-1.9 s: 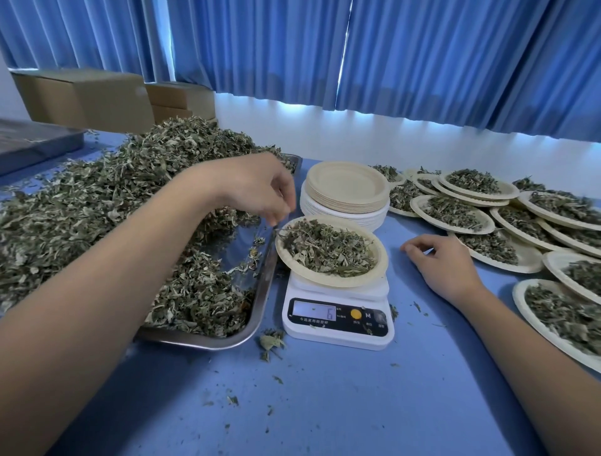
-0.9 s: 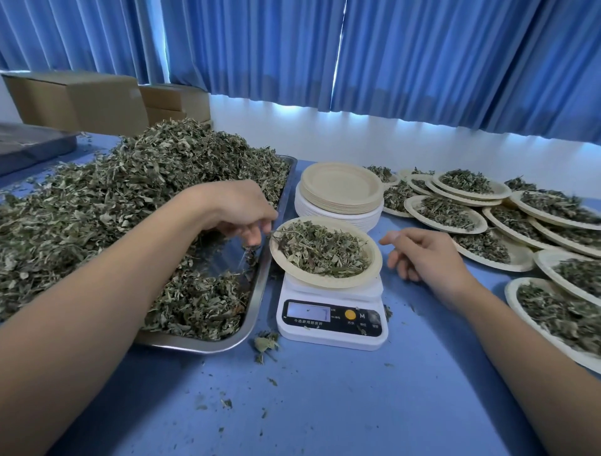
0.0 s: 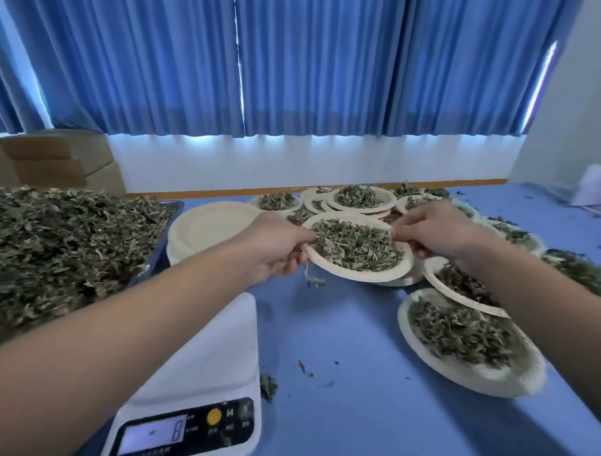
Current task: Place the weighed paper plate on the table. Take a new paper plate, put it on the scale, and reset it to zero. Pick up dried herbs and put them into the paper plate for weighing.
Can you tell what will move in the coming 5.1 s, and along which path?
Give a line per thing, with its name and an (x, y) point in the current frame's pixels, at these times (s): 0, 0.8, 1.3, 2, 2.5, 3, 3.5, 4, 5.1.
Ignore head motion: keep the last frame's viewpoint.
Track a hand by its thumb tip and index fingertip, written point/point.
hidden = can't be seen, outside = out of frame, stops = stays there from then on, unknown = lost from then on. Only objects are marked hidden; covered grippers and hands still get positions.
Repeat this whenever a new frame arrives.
beige paper plate: (357, 246) (450, 257) (453, 252) (456, 247) stops
beige paper plate: (216, 228) (216, 228) (216, 228) (216, 228) (209, 226) (210, 219) (204, 228) (180, 335) (215, 319)
left hand: (312, 241)/(305, 242) (416, 252)/(411, 251) (344, 228)/(346, 235) (204, 245)/(209, 252) (206, 254)/(212, 254) (207, 236)/(209, 238) (190, 247)/(199, 244) (125, 348)/(155, 333) (99, 351)/(80, 355)
right hand: (394, 235)/(394, 239) (491, 243)/(495, 244) (363, 214)/(359, 221) (206, 249)/(206, 255) (205, 251)/(216, 255) (200, 233)/(213, 237) (212, 244)/(223, 245) (191, 384)/(201, 365) (293, 265)/(289, 295)

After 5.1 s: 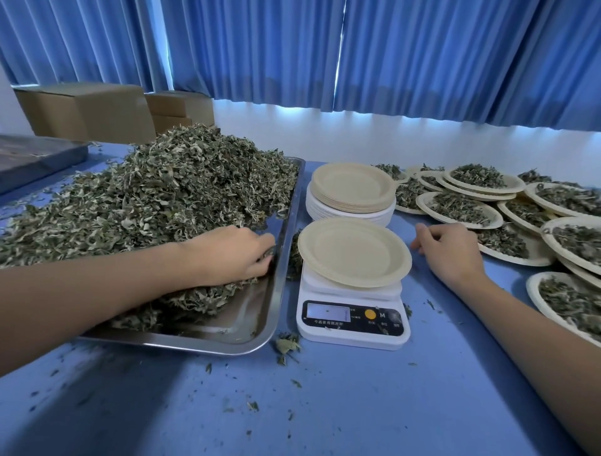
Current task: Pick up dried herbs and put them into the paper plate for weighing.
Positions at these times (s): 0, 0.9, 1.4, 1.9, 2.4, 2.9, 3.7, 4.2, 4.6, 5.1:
handful of dried herbs: (246, 263) (343, 250) stops
pinch of dried herbs: hidden hidden hidden hidden hidden hidden hidden hidden (325, 187) (356, 231)
left hand: (271, 254)/(259, 254) (372, 180)/(349, 205) (273, 216)/(260, 212) (272, 214)/(253, 205) (259, 203)/(270, 206) (263, 202)/(269, 206) (256, 197)/(267, 198) (265, 176)/(282, 183) (315, 180)/(326, 179) (303, 204)/(327, 194)

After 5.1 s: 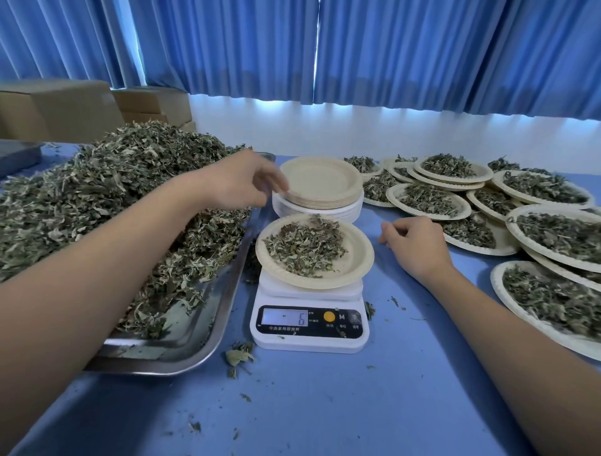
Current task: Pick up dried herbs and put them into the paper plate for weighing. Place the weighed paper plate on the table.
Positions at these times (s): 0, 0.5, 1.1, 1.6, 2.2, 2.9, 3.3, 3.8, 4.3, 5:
beige paper plate: (315, 251) (315, 251) (315, 251) (315, 251) (315, 251) (315, 251) (315, 251) (315, 260) (438, 209) (468, 202)
handful of dried herbs: (303, 249) (303, 249) (303, 249) (303, 249) (303, 249) (303, 249) (303, 249) (307, 256) (433, 205) (467, 199)
pinch of dried herbs: hidden hidden hidden (247, 208) (274, 186) hidden hidden hidden hidden hidden
left hand: (262, 202)/(287, 191) (227, 225)/(236, 223) (240, 223)/(245, 223) (235, 204)/(245, 209) (265, 185)/(272, 178) (234, 248)/(229, 231) (236, 237)/(242, 219) (291, 227)/(279, 229) (386, 207)/(387, 204) (426, 202)/(418, 200)
right hand: (387, 223)/(383, 246) (386, 223)/(383, 247) (385, 223)/(381, 244) (386, 223)/(382, 245) (385, 223)/(382, 246) (385, 223)/(382, 245) (387, 223)/(382, 245) (362, 250)/(367, 261) (479, 205)/(481, 211) (506, 176)/(500, 181)

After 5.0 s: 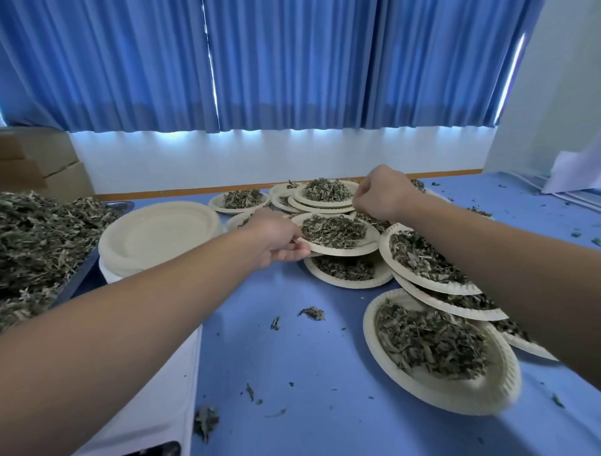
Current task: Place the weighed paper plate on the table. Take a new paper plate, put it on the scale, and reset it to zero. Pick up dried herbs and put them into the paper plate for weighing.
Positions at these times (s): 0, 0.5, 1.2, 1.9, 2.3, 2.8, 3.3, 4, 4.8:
beige paper plate: (160, 234) (160, 234) (160, 234) (150, 230) (146, 226) (143, 216) (86, 312) (107, 364) (107, 364)
left hand: (297, 238)/(292, 236) (252, 220)/(260, 226) (144, 262)/(151, 266) (139, 255)/(151, 257) (134, 243)/(145, 244) (116, 235)/(129, 238) (39, 362)/(72, 342) (7, 385)/(39, 335) outside
right hand: (367, 199)/(366, 204) (277, 210)/(274, 216) (148, 264)/(152, 269) (143, 250)/(158, 254) (141, 237)/(163, 238) (180, 230)/(174, 229) (152, 333)/(121, 343) (243, 292)/(224, 303) (250, 297)/(235, 310)

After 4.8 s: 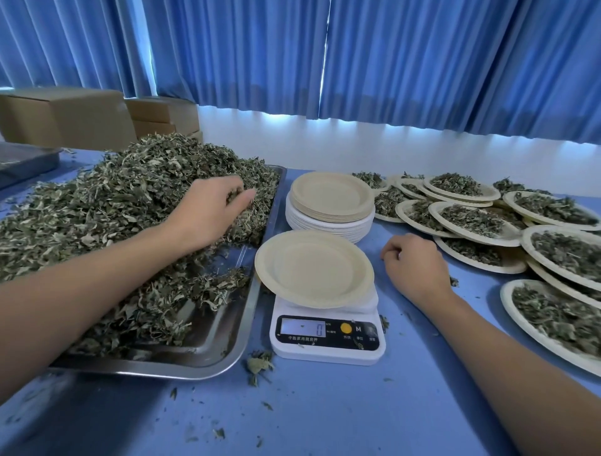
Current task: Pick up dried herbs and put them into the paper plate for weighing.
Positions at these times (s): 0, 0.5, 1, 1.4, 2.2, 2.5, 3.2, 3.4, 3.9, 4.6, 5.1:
handful of dried herbs: (231, 198) (318, 265) (315, 262) (315, 262) (315, 262) (315, 262) (315, 262) (315, 262) (315, 262) (315, 262) (317, 271)
pinch of dried herbs: hidden hidden hidden (254, 228) (250, 193) (294, 215) (317, 247) hidden hidden hidden hidden
left hand: (255, 188)/(238, 209) (353, 233)/(348, 246) (256, 242)/(255, 223) (253, 237)/(261, 220) (246, 199)/(254, 195) (287, 226)/(293, 218) (252, 247)/(262, 222) (254, 248)/(258, 235) (253, 224)/(258, 221) (251, 233)/(262, 222) (293, 233)/(278, 244)
right hand: (399, 254)/(384, 261) (400, 254)/(385, 260) (399, 254)/(384, 260) (401, 256)/(385, 262) (402, 255)/(385, 260) (402, 255)/(385, 260) (402, 255)/(385, 260) (402, 255)/(385, 260) (402, 257)/(386, 262) (403, 256)/(386, 262) (364, 260)/(368, 267)

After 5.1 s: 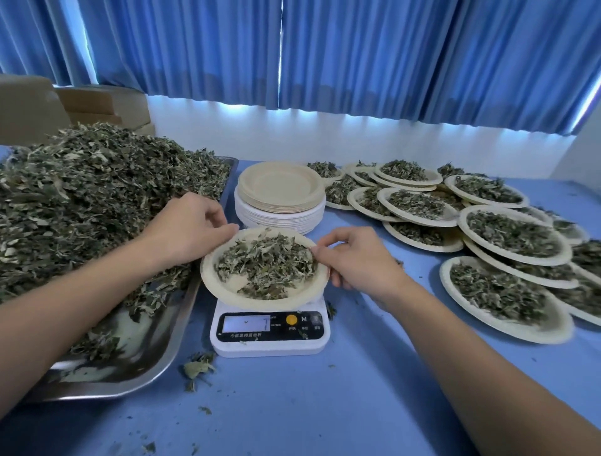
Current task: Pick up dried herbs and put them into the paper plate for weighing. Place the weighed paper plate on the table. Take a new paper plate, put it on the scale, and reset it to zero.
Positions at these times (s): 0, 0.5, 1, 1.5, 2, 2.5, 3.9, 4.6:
beige paper plate: (265, 268) (347, 257) (396, 267) (390, 271) stops
beige paper plate: (280, 184) (280, 184) (280, 184) (280, 184) (280, 184) (278, 182) (282, 182) (283, 173)
handful of dried herbs: (266, 264) (348, 254) (395, 266) (384, 269) stops
left hand: (238, 226)/(222, 239) (315, 235)/(305, 233) (351, 243)/(350, 247) (314, 211)/(320, 224) (261, 198)/(271, 204) (267, 200)/(276, 204) (274, 199)/(283, 201) (277, 175)/(281, 177)
right hand: (311, 249)/(316, 256) (396, 251)/(392, 257) (423, 240)/(414, 241) (341, 216)/(337, 227) (275, 190)/(280, 198) (277, 192)/(282, 197) (281, 194)/(282, 198) (292, 169)/(298, 179)

